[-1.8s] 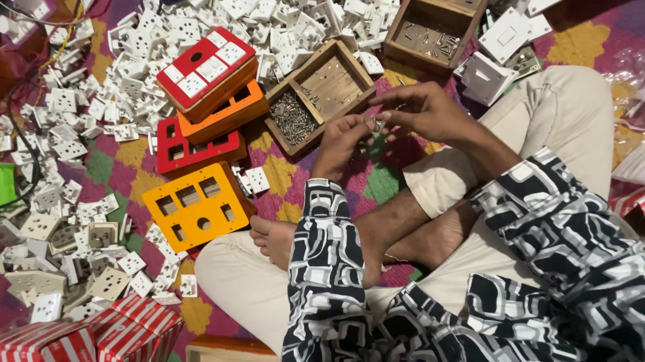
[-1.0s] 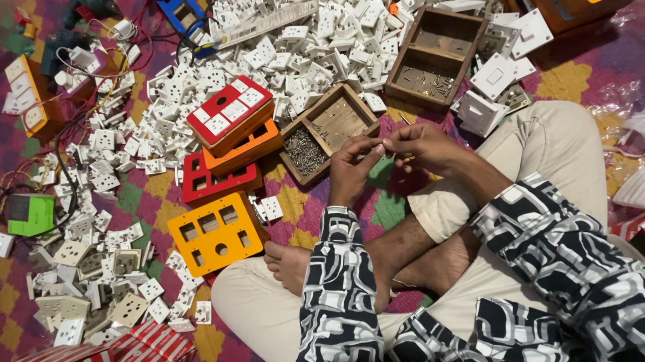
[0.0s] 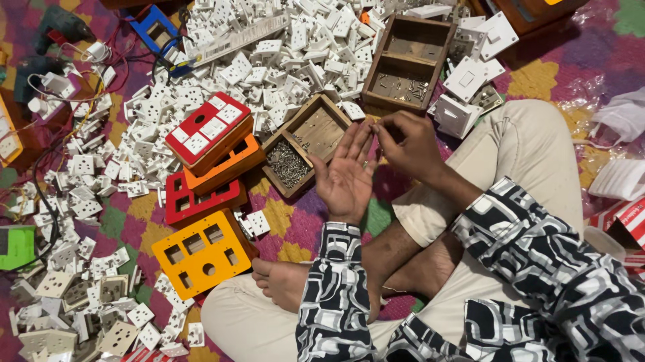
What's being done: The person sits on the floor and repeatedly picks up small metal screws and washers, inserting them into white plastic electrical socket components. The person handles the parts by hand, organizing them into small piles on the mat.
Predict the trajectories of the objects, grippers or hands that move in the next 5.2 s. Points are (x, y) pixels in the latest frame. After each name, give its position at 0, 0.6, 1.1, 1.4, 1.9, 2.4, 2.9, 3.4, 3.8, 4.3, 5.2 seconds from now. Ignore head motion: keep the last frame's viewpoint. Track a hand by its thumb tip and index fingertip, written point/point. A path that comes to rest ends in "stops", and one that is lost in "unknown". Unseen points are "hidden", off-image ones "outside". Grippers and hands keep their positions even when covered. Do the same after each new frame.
small metal screw: (372, 125) (370, 131) (358, 158) (355, 161) (360, 154) (348, 163) hidden hidden hidden hidden hidden
small metal screw: hidden hidden hidden hidden hidden hidden hidden (388, 131) (361, 158) (363, 156) (367, 136)
left hand: (308, 154)/(358, 123) (339, 145)/(354, 129) (352, 145)/(358, 153) (347, 141)/(358, 159) (353, 143)/(366, 160) (344, 145)/(351, 170) (352, 157)/(340, 172) (338, 186)/(332, 187) (356, 156)/(357, 157) (359, 154)/(364, 149) (321, 150)/(364, 130)
right hand: (376, 130)/(378, 124) (374, 136)/(375, 131) (364, 161)/(366, 152) (363, 165)/(361, 155) (361, 149)/(365, 167) (372, 158)/(371, 150) (391, 140)/(393, 132) (395, 135)/(396, 130) (368, 158)/(372, 170) (369, 156)/(366, 161) (369, 138)/(367, 135)

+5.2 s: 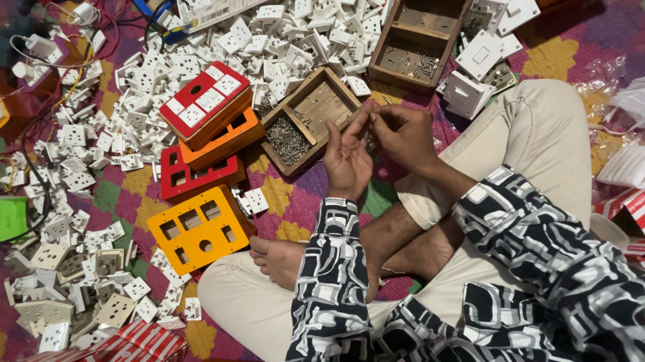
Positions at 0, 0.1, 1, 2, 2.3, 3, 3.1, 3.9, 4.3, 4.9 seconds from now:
small metal screw: (372, 113) (379, 108) (382, 109) (364, 145) (373, 137) (373, 142) (372, 143) (362, 131) (343, 136) hidden
left hand: (323, 125)/(369, 107) (318, 124)/(368, 106) (343, 122)/(360, 104) (358, 122)/(367, 145) (367, 133)/(373, 140) (369, 129)/(376, 142) (369, 128)/(374, 143) (359, 123)/(368, 145) (341, 124)/(348, 142) (348, 139)/(347, 133)
right hand: (374, 115)/(372, 112) (379, 109)/(377, 107) (384, 112)/(382, 113) (373, 149)/(369, 145) (379, 137)/(375, 132) (381, 145)/(377, 136) (381, 146)/(376, 138) (367, 129)/(373, 148) (379, 134)/(375, 128) (379, 150)/(370, 137)

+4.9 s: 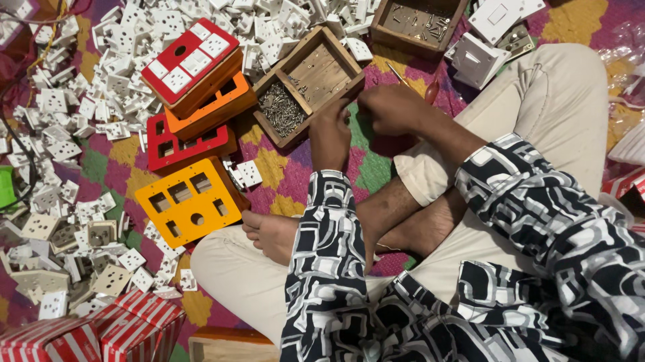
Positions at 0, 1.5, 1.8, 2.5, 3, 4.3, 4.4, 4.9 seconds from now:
small metal screw: hidden hidden hidden (351, 109) (352, 99) (355, 95) (353, 98) (356, 105)
left hand: (346, 109)/(344, 101) (340, 134)/(333, 132) (336, 137)/(331, 136) (346, 103)/(355, 114) (350, 99)/(360, 91) (348, 95)/(347, 86) (348, 97)/(350, 92) (350, 91)/(363, 111)
right hand: (379, 121)/(370, 106) (438, 73)/(426, 71) (426, 94)/(420, 86) (358, 112)/(354, 104) (358, 100)/(359, 106) (360, 96)/(362, 91) (360, 102)/(361, 95) (364, 110)/(361, 98)

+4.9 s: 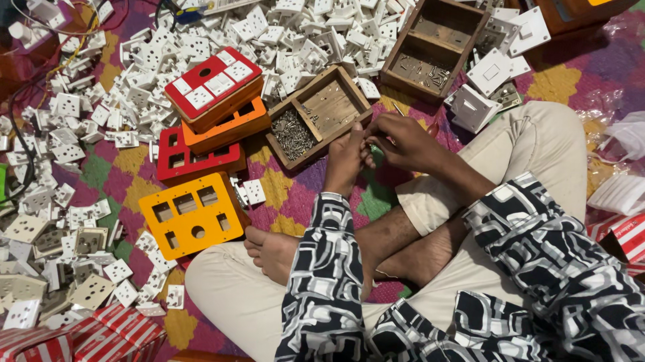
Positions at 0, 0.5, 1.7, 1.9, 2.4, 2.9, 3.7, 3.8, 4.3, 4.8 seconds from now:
left hand: (360, 125)/(371, 144) (357, 121)/(366, 149) (358, 124)/(364, 146) (355, 128)/(354, 152) (365, 136)/(348, 143) (331, 137)/(328, 149) (348, 153)/(344, 144) (350, 152)/(345, 144) (352, 150)/(348, 148) (362, 145)/(355, 146)
right hand: (373, 143)/(371, 132) (368, 128)/(372, 141) (366, 142)/(367, 146) (376, 141)/(377, 137) (380, 145)/(379, 136) (388, 138)/(388, 131) (409, 137)/(408, 129) (410, 138)/(410, 130) (415, 123)/(417, 115) (410, 125)/(414, 115)

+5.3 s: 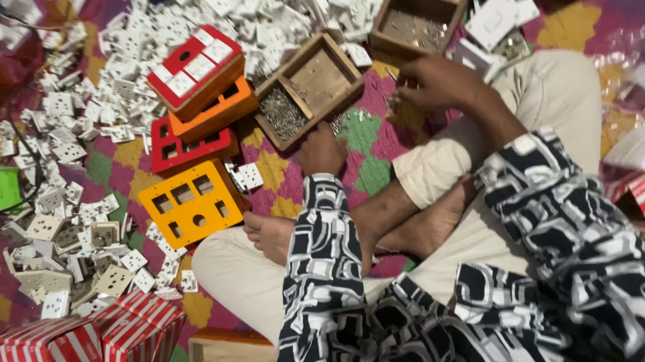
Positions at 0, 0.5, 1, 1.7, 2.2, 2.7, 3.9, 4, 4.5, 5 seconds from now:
small metal screw: hidden (388, 99) (371, 113) (349, 108) (365, 92) (357, 103) hidden hidden hidden hidden
small metal screw: hidden hidden hidden hidden hidden hidden hidden hidden (391, 96) (362, 106)
left hand: (342, 140)/(326, 135) (347, 130)/(339, 120) (342, 112)/(343, 116) (333, 96)/(349, 90) (303, 98)/(341, 85) (353, 103)/(355, 91) (368, 110)/(354, 115) (369, 115)/(353, 115) (350, 131)/(343, 127) (357, 106)/(364, 108)
right hand: (401, 94)/(402, 82) (395, 103)/(395, 90) (373, 114)/(375, 111) (354, 110)/(350, 117) (365, 95)/(365, 102) (364, 105)/(368, 109) (388, 107)/(388, 99) (391, 110)/(392, 102) (397, 93)/(399, 84) (367, 107)/(361, 104)

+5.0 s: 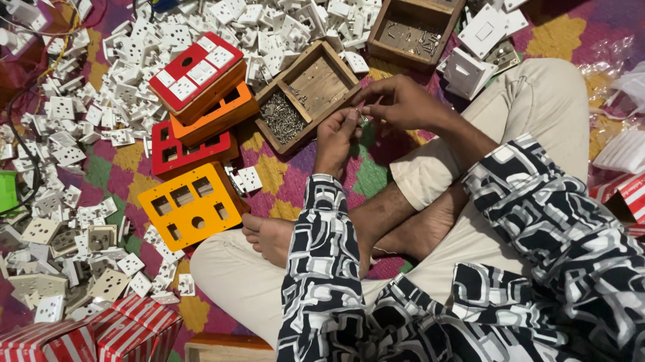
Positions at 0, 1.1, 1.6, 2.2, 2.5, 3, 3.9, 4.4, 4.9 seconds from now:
small metal screw: (360, 111) (343, 105) (345, 109) (349, 108) (351, 120) (361, 116) hidden hidden hidden
small metal screw: hidden hidden hidden hidden hidden hidden (383, 94) (353, 103) (354, 102)
left hand: (354, 111)/(362, 113) (319, 100)/(341, 99) (302, 103)/(336, 87) (342, 98)/(346, 98) (344, 96)/(351, 118) (356, 105)/(365, 121) (346, 119)/(338, 122) (345, 107)/(347, 106) (348, 103)/(351, 97)
right hand: (365, 111)/(359, 108) (351, 108)/(346, 99) (354, 107)/(350, 97) (353, 111)/(349, 102) (356, 124)/(350, 116) (370, 117)/(365, 110) (389, 96)/(385, 88) (361, 106)/(360, 109) (361, 102)/(358, 103)

